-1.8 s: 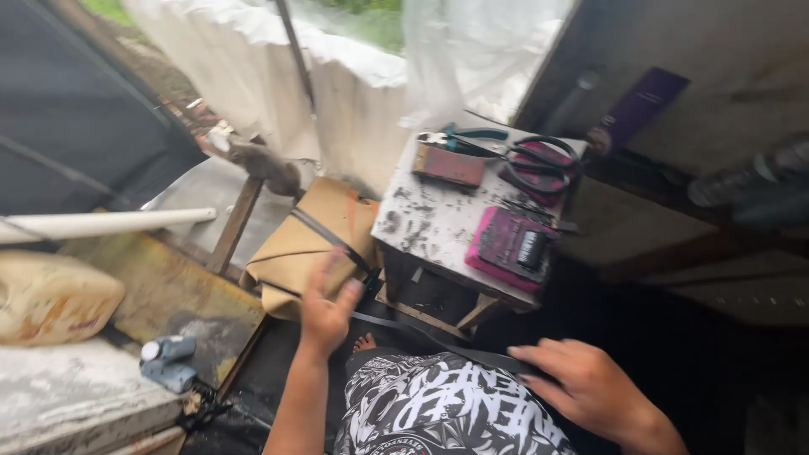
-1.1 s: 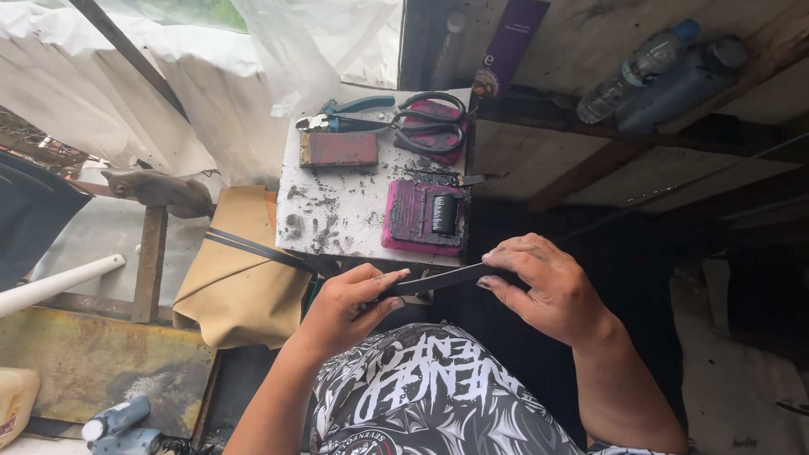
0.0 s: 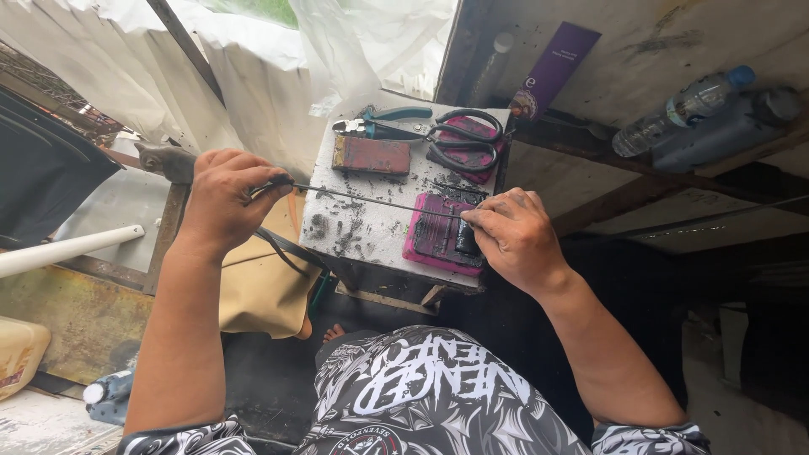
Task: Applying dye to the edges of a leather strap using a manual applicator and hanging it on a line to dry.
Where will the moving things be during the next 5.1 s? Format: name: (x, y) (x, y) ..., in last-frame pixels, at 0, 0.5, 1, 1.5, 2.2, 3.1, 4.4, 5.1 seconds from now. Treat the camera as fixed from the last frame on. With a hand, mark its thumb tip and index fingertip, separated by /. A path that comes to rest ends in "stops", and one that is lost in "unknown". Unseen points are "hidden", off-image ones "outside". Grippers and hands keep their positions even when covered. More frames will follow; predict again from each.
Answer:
black leather strap: (354, 197) (355, 196) (384, 208) (435, 218) (507, 237) (367, 206) (517, 252) (526, 281)
left hand: (287, 184)/(284, 179) (287, 180)/(285, 178) (323, 192)/(321, 190) (369, 202)/(368, 201) (445, 219)/(433, 221) (285, 190)/(286, 186) (458, 229)/(438, 241) (488, 279)/(490, 268)
right hand: (475, 220)/(467, 220) (471, 223)/(463, 224) (504, 232)/(496, 233) (554, 242)/(545, 244) (619, 262)/(612, 261) (484, 234)/(474, 234) (626, 279)/(621, 277) (631, 278)/(610, 267)

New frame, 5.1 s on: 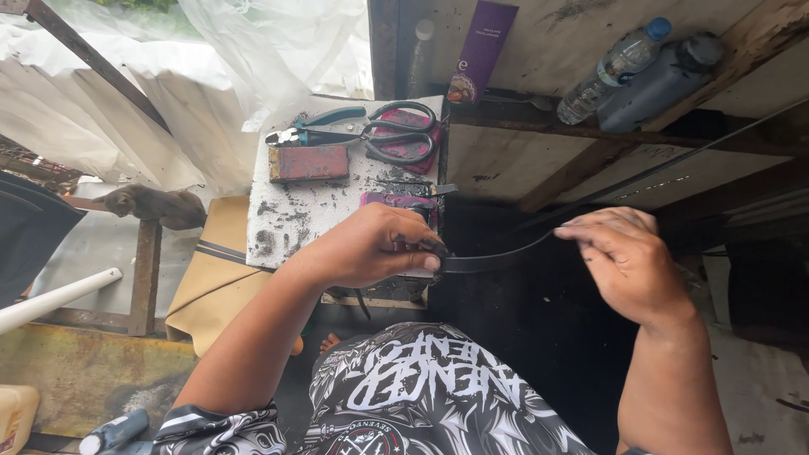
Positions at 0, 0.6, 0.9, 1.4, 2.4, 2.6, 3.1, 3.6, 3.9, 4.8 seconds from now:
black leather strap: (480, 263) (423, 268) (391, 255) (418, 236) (408, 275) (404, 289) (396, 292) (324, 235) (319, 215) (379, 221)
left hand: (437, 268)/(441, 256) (386, 268)/(402, 254) (339, 258)/(349, 240) (391, 258)/(389, 231) (372, 301)/(390, 268) (359, 305)/(379, 293) (356, 306)/(373, 308) (233, 243)/(233, 227) (222, 218)/(221, 207) (291, 211)/(290, 212)
right hand: (585, 243)/(562, 235) (470, 258)/(451, 261) (461, 242)/(445, 246) (468, 231)/(449, 230) (465, 262)/(441, 264) (464, 265)/(441, 267) (466, 258)/(443, 259) (429, 226)/(415, 225) (425, 218)/(409, 216) (480, 228)/(465, 228)

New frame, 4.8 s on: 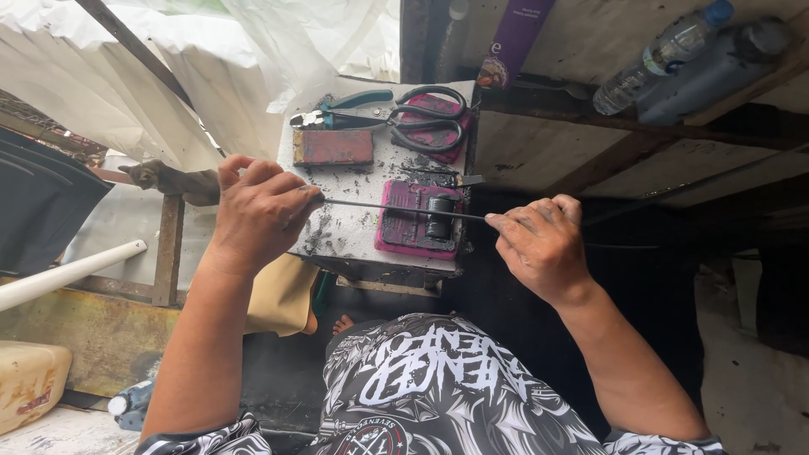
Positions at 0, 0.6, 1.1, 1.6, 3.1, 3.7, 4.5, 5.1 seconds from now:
black leather strap: (402, 210) (479, 218) (525, 224) (501, 241) (464, 229) (430, 221) (382, 217) (383, 219)
left hand: (314, 196)/(313, 197) (388, 204)/(385, 208) (446, 211)/(430, 218) (442, 221)/(429, 214) (416, 212)/(414, 218) (365, 202)/(377, 180) (290, 181)/(288, 196) (295, 186)/(264, 170)
right hand: (506, 222)/(490, 222) (584, 233)/(566, 230) (628, 242)/(612, 238) (597, 271)/(577, 261) (561, 247)/(541, 242) (557, 242)/(537, 234) (548, 248)/(526, 238) (543, 247)/(522, 236)

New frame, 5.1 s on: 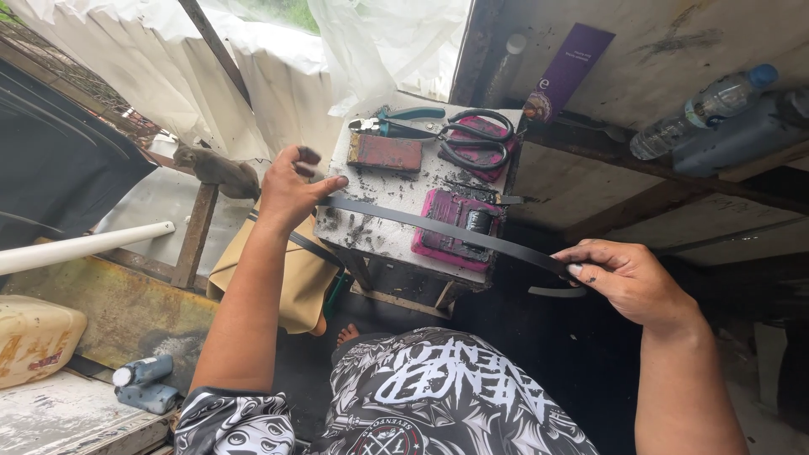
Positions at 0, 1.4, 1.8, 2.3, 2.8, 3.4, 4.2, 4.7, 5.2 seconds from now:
black leather strap: (423, 222) (444, 232) (426, 214) (420, 216) (472, 227) (551, 253) (541, 264) (519, 252) (436, 217)
left hand: (346, 181)/(319, 163) (357, 207)/(356, 205) (332, 192)/(330, 182) (333, 191)/(331, 190) (383, 201)/(387, 200) (466, 218)/(454, 228) (488, 231)/(476, 222) (488, 229)/(490, 225) (358, 204)/(362, 192)
right hand: (575, 270)/(555, 257) (577, 266)/(552, 257) (547, 244)/(530, 233) (529, 243)/(513, 237) (587, 258)/(568, 252) (665, 290)/(642, 280) (637, 309)/(613, 298) (571, 268)/(550, 259) (530, 241)/(519, 237)

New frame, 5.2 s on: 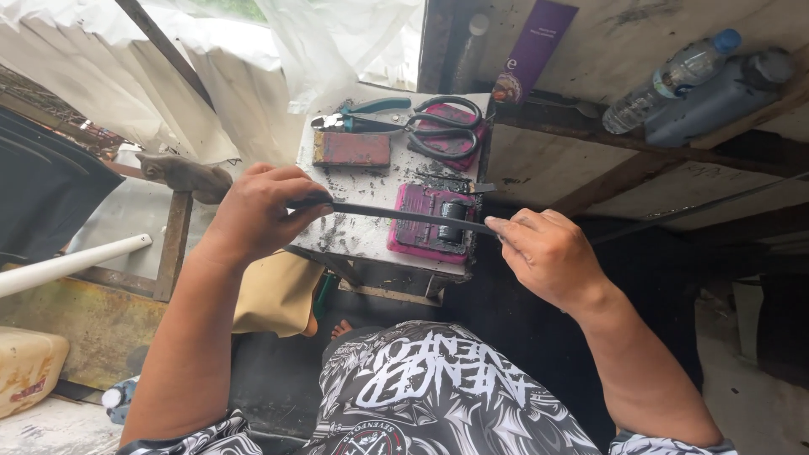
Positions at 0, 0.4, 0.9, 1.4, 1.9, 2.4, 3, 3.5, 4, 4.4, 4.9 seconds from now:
black leather strap: (407, 216) (420, 218) (480, 228) (532, 238) (523, 242) (513, 233) (481, 216) (395, 203) (411, 213) (469, 225) (528, 235)
left hand: (325, 209)/(327, 196) (343, 204)/(342, 202) (403, 212)/(400, 215) (451, 220)/(449, 220) (450, 213)/(450, 205) (450, 215)/(458, 206) (424, 200)/(436, 179) (310, 196)/(310, 182) (332, 199)/(330, 199) (387, 207)/(385, 210) (445, 223)/(443, 222)
right hand: (503, 233)/(493, 228) (510, 234)/(499, 232) (570, 248)/(556, 246) (618, 258)/(602, 253) (610, 257)/(595, 249) (583, 237)/(556, 233) (548, 224)/(524, 216) (500, 222)/(481, 217) (507, 230)/(490, 227) (566, 244)/(547, 242) (620, 253)/(601, 249)

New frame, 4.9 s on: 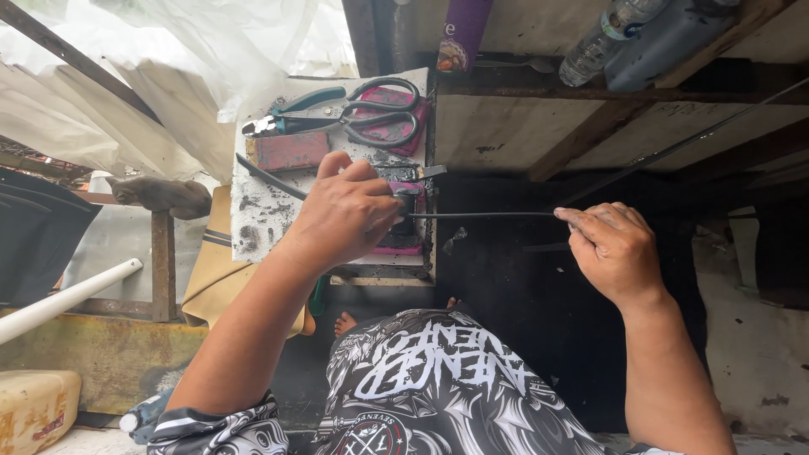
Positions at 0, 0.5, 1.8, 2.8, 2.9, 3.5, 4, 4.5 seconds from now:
black leather strap: (480, 215) (475, 223) (306, 210) (420, 211) (436, 212) (499, 216) (503, 219) (528, 223)
left hand: (393, 215)/(389, 215) (390, 204)/(389, 198) (197, 213)/(193, 208) (316, 206)/(312, 207) (330, 204)/(326, 207) (392, 210)/(392, 212) (390, 206)/(396, 209) (413, 211)/(408, 214)
right hand: (578, 219)/(559, 217) (564, 229)/(545, 227) (432, 205)/(410, 204) (539, 217)/(522, 219) (556, 219)/(538, 221) (619, 226)/(599, 222) (624, 235)/(610, 227) (649, 240)/(637, 231)

